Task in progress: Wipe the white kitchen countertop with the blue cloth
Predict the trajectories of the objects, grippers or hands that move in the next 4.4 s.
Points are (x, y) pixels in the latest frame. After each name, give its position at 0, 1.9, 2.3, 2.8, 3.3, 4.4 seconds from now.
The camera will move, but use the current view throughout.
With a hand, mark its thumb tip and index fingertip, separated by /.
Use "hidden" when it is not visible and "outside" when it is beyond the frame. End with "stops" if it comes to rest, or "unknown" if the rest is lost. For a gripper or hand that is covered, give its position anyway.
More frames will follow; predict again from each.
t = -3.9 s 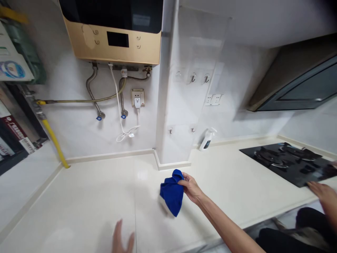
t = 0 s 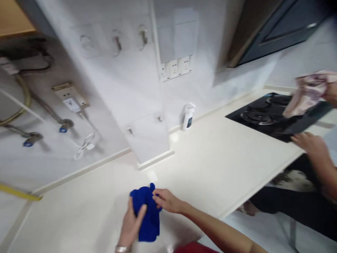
blue cloth: (146, 211) (129, 165) (139, 191) (158, 209) (107, 220) (100, 233)
left hand: (146, 206)/(136, 196) (133, 168)/(134, 165) (143, 197)/(145, 193) (169, 211)/(168, 206) (114, 212)/(114, 209) (111, 219)/(109, 217)

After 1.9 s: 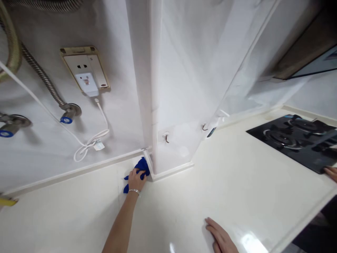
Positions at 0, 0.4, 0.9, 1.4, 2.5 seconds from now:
blue cloth: (139, 171) (153, 210) (178, 240) (109, 248) outside
left hand: (143, 175)/(144, 172) (159, 219)/(161, 214) (194, 245)/(193, 238) (120, 236)/(118, 231) (116, 249)/(112, 243)

